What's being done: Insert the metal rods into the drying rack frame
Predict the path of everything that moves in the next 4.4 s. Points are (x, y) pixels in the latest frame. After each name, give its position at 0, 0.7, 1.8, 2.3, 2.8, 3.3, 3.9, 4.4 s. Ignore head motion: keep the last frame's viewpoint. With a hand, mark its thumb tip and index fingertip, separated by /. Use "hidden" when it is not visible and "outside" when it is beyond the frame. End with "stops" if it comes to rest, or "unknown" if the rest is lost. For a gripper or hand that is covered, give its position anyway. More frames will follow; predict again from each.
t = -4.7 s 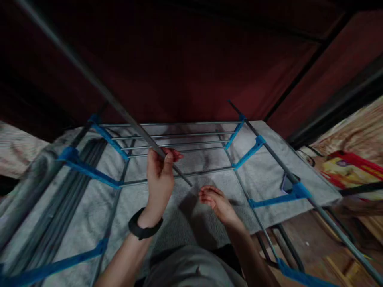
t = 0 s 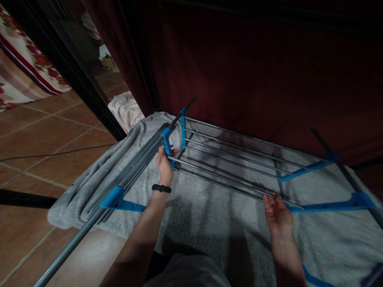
right hand: (276, 196)/(276, 196) (239, 189)/(234, 188) (173, 162)/(172, 157) (172, 159)/(171, 156) (174, 163)/(171, 156) (174, 166)/(174, 162) (175, 164)/(177, 164) (186, 159)/(184, 156)

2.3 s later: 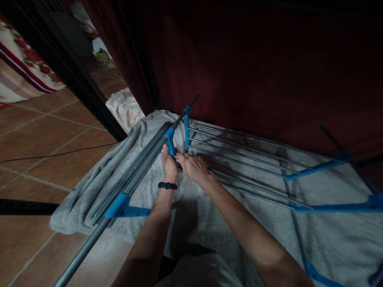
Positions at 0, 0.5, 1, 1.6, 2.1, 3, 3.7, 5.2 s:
right hand: (178, 160)/(176, 157) (179, 164)/(175, 156) (179, 167)/(178, 163) (180, 165)/(181, 165) (191, 160)/(189, 157) (226, 132)/(226, 129) (227, 130)/(224, 124) (283, 129)/(277, 121)

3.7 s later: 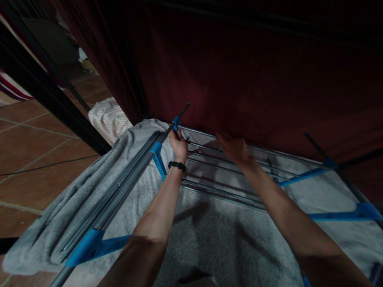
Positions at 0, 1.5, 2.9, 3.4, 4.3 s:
left hand: (179, 130)/(177, 126) (227, 143)/(232, 140) (255, 150)/(253, 149) (253, 149)/(254, 151) (258, 152)/(256, 151)
right hand: (218, 141)/(215, 134) (272, 139)/(266, 131) (319, 161)/(321, 161) (318, 160)/(321, 160) (311, 167)/(310, 163)

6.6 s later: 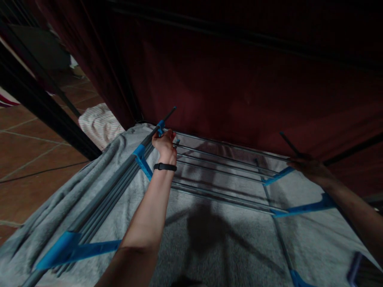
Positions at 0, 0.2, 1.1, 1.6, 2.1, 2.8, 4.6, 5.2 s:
gray metal rod: (221, 143) (221, 143) (223, 144) (219, 141) (219, 141) (217, 140) (216, 140) (213, 140)
right hand: (289, 163)/(287, 164) (289, 162)/(287, 163) (287, 161)/(287, 159) (295, 162)/(294, 161) (295, 166)/(296, 163) (295, 166)/(302, 165) unknown

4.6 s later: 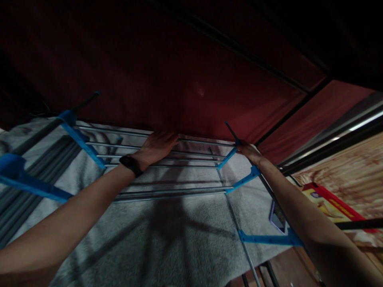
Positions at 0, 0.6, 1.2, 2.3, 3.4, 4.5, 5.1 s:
left hand: (172, 144)/(181, 140) (159, 141)/(170, 136) (123, 140)/(130, 128) (71, 132)/(80, 132) (71, 130)/(80, 130) (178, 163)/(185, 158) (189, 159)/(196, 156)

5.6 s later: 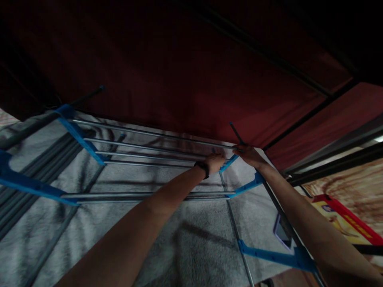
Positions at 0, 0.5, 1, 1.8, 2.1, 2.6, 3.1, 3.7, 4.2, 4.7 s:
gray metal rod: (168, 136) (166, 136) (165, 135) (170, 146) (168, 143) (165, 137) (169, 139) (170, 140) (170, 140) (169, 136)
left hand: (219, 164)/(222, 164) (230, 164)/(229, 162) (230, 164)/(229, 159) (230, 160)/(234, 156) (230, 159)/(234, 156) (229, 158)/(233, 157) (219, 161)/(219, 160) (222, 162)/(220, 160) (149, 140)/(160, 133) (137, 139)/(150, 134)

